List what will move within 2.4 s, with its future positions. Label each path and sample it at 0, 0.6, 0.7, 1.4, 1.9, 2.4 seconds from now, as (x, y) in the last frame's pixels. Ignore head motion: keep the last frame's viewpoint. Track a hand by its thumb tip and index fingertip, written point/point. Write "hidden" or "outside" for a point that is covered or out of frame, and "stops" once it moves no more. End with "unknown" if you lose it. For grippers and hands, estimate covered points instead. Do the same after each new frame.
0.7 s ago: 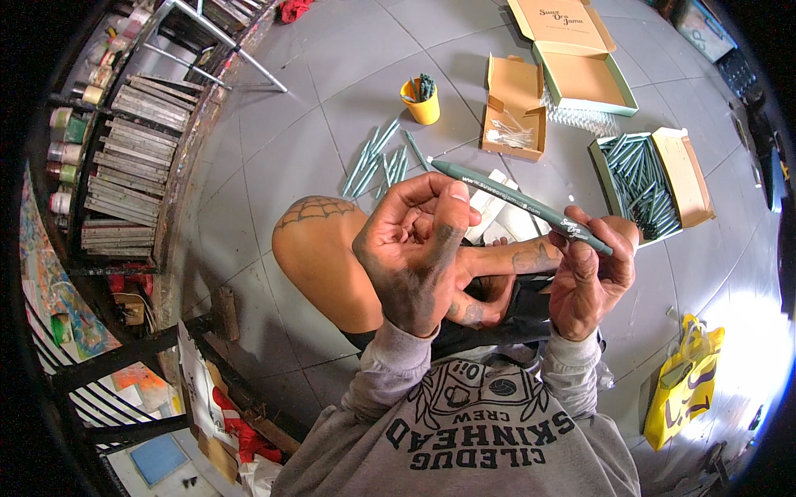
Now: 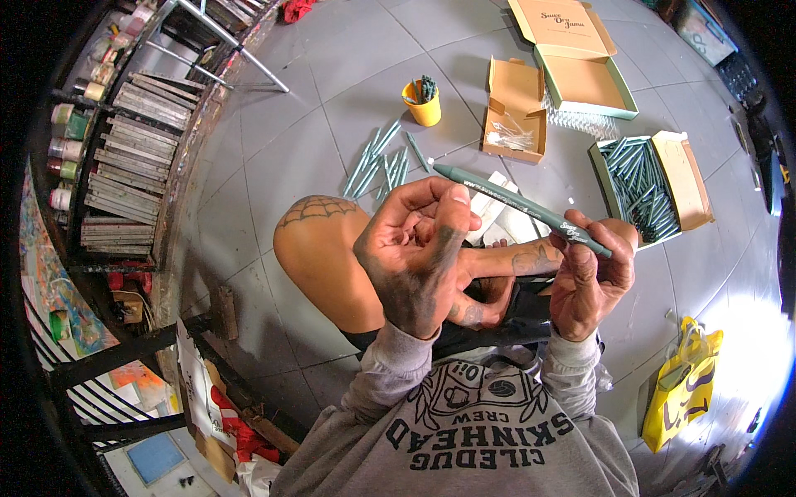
left hand: (460, 196)/(451, 192) (458, 197)/(449, 192) (459, 198)/(449, 193) (453, 199)/(445, 197) (446, 199)/(448, 191) (509, 230)/(499, 195)
right hand: (576, 254)/(594, 230) (576, 257)/(592, 232) (577, 257)/(592, 231) (572, 263)/(590, 238) (570, 260)/(587, 234) (563, 261)/(578, 238)

